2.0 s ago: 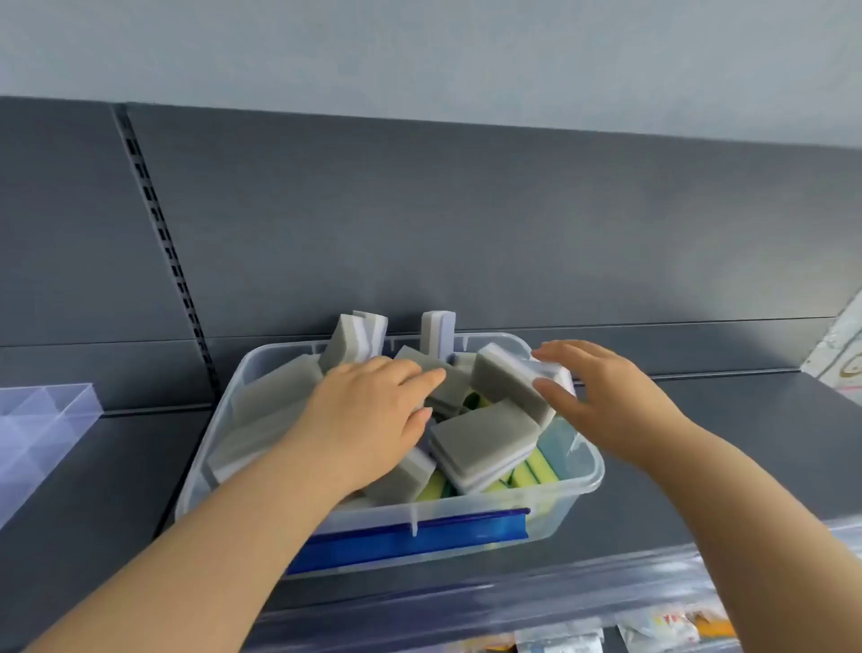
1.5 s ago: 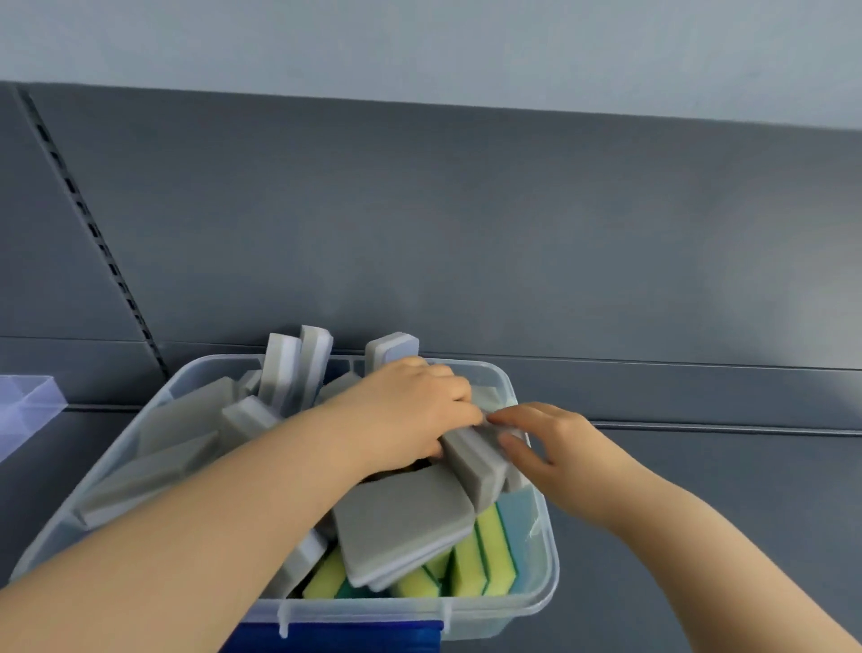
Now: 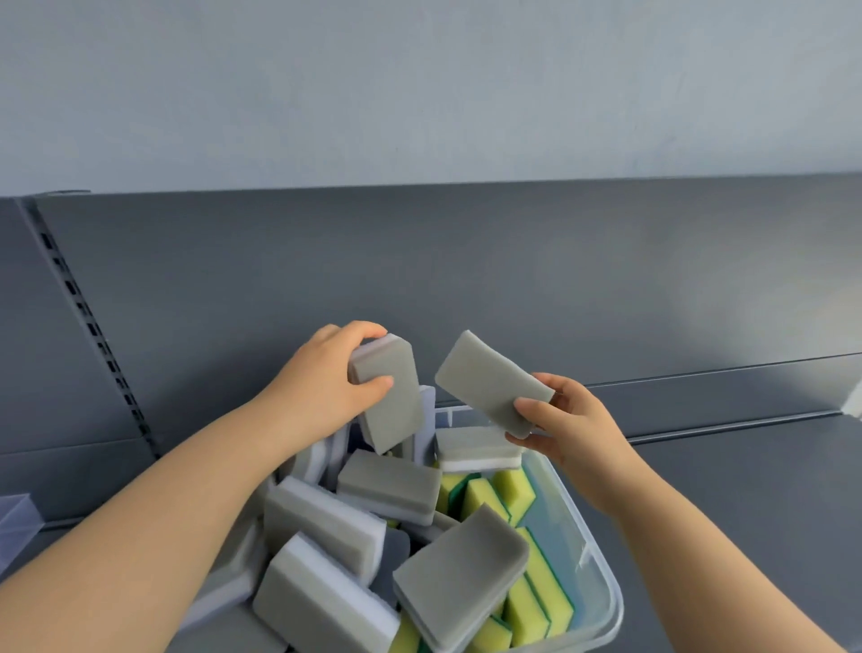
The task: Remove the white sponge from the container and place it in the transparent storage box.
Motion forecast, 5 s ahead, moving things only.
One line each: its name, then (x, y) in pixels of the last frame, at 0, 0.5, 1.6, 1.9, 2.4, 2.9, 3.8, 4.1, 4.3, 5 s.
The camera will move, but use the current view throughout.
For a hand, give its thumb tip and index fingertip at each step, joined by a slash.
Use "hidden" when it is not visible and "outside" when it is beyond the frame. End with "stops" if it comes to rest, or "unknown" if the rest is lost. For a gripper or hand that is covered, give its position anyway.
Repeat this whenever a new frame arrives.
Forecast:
grey-white sponge: (388, 392) (441, 390) hidden outside outside outside outside outside outside outside
grey-white sponge: (493, 384) (501, 405) outside outside outside outside outside stops
left hand: (391, 371)/(389, 328) (433, 397)/(451, 342) unknown
right hand: (516, 404)/(518, 384) (528, 420)/(535, 392) outside outside outside outside outside outside outside outside

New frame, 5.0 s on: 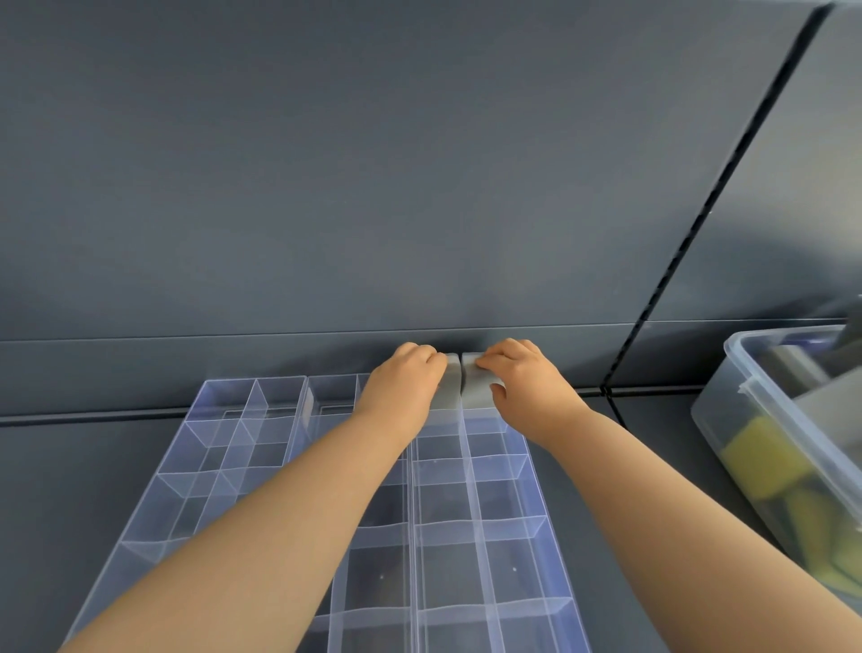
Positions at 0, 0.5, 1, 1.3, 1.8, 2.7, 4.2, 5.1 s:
left hand: (410, 402)/(426, 380) (432, 419)/(443, 400) (521, 605)/(512, 528) outside outside outside outside outside
right hand: (497, 376)/(476, 352) (492, 400)/(482, 363) (545, 580)/(537, 503) outside outside outside outside outside

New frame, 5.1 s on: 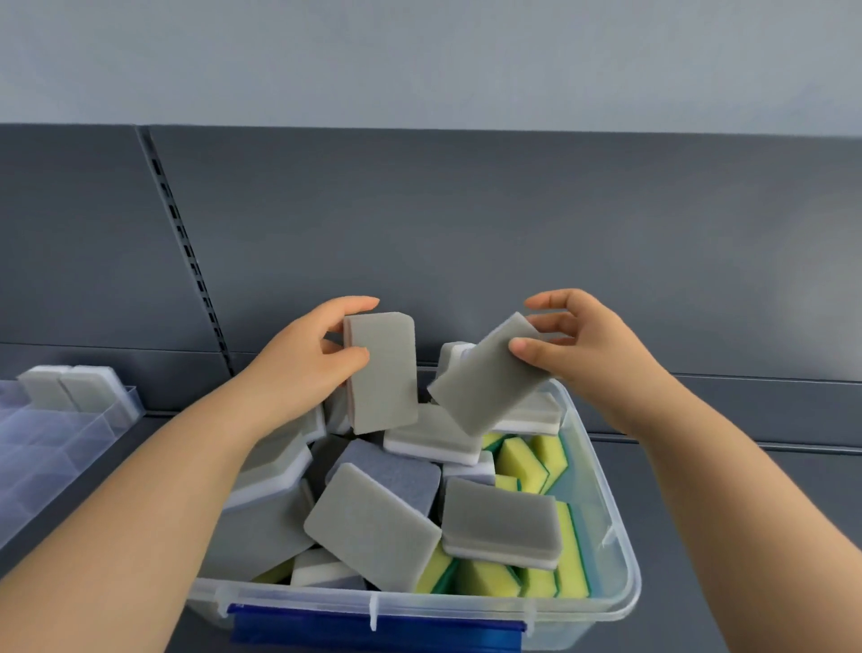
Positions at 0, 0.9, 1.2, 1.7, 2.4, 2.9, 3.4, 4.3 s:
grey-white sponge: (381, 372) (383, 399) (332, 440) outside outside outside outside outside
grey-white sponge: (490, 376) (497, 427) (459, 435) (62, 573) outside outside outside (41, 400)
left hand: (364, 350)/(384, 298) (398, 375)/(392, 329) (342, 435)/(331, 363) outside outside outside outside outside
right hand: (511, 339)/(522, 303) (525, 403)/(527, 359) (459, 436)/(465, 373) outside outside outside outside outside/(11, 361)

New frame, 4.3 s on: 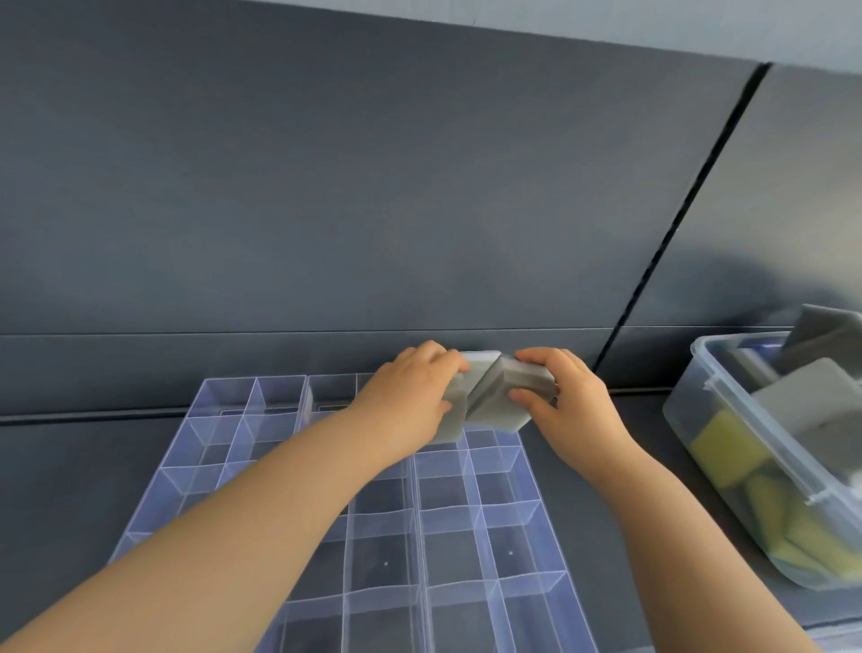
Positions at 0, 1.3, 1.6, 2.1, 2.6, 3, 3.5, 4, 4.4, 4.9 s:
grey-white sponge: (509, 394) (496, 404) (487, 418) (485, 416) (492, 413) stops
left hand: (446, 393)/(465, 358) (437, 429)/(445, 398) (435, 433)/(443, 411) (436, 429)/(448, 409) (461, 539)/(465, 491) outside outside outside outside outside
right hand: (516, 387)/(514, 353) (498, 392)/(489, 360) (485, 411)/(479, 382) (484, 410)/(484, 372) (490, 522)/(510, 480) outside outside outside outside outside

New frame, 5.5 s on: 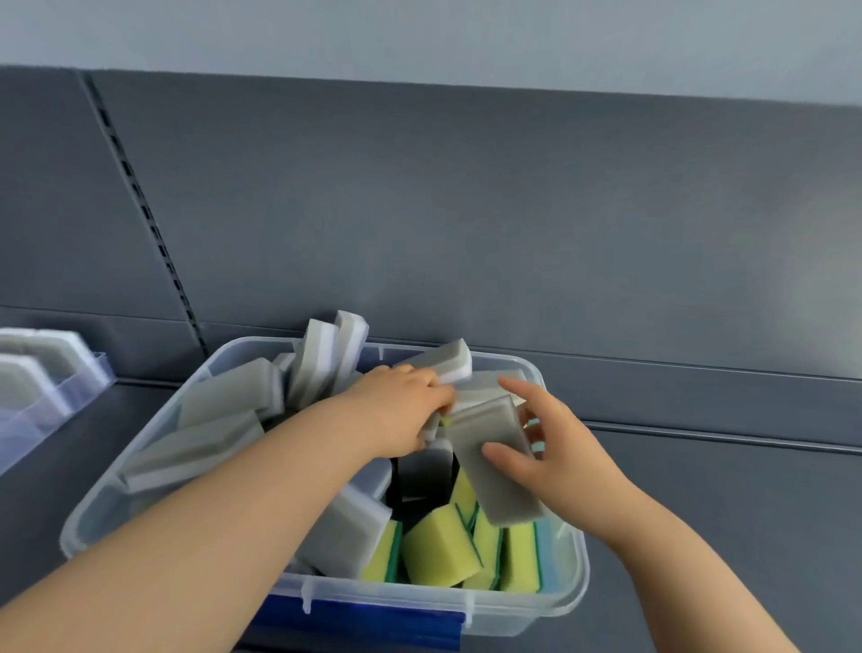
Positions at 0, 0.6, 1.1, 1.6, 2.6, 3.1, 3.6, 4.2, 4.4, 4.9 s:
grey-white sponge: (494, 459) (464, 467) (469, 389) (469, 421) (275, 538) hidden outside outside outside outside
grey-white sponge: (431, 415) (375, 397) (392, 358) (399, 339) (41, 542) hidden outside outside outside outside
left hand: (430, 434)/(448, 402) (415, 412)/(396, 354) (393, 340)/(393, 291) (395, 292)/(396, 264) (89, 532)/(89, 415) outside outside outside outside outside
right hand: (483, 441)/(491, 376) (465, 485)/(461, 422) (474, 402)/(507, 347) (485, 426)/(504, 371) (341, 491)/(345, 410) outside outside outside outside outside

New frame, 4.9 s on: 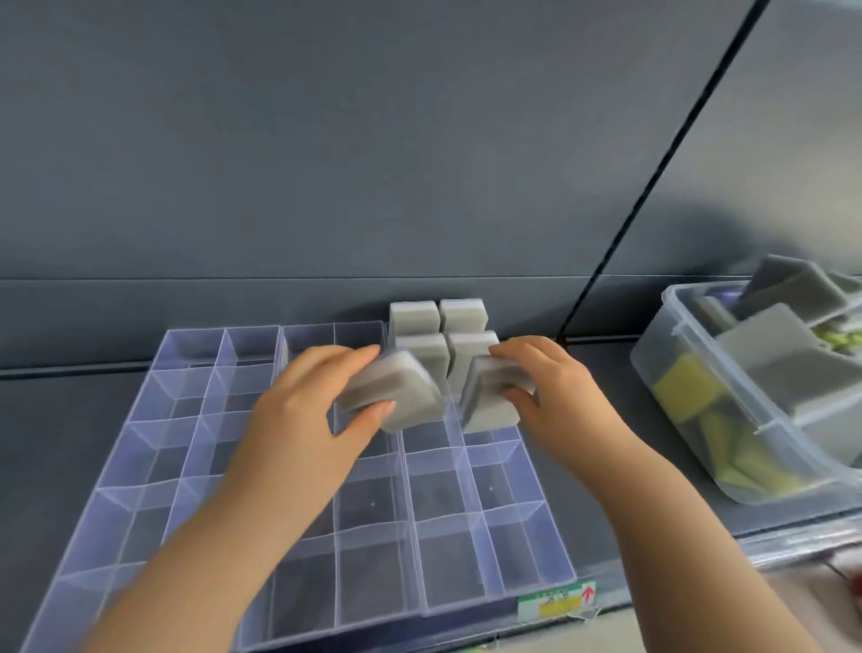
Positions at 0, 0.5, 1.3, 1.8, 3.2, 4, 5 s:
grey-white sponge: (493, 394) (503, 416) (518, 411) (515, 411) (754, 603) hidden hidden
grey-white sponge: (395, 390) (440, 388) (485, 410) (473, 415) (711, 633) hidden hidden
left hand: (391, 405)/(375, 353) (404, 391)/(390, 338) (446, 393)/(447, 349) (444, 397)/(443, 354) outside outside outside
right hand: (509, 382)/(491, 347) (493, 400)/(478, 366) (492, 397)/(476, 364) (491, 401)/(477, 361) outside outside outside

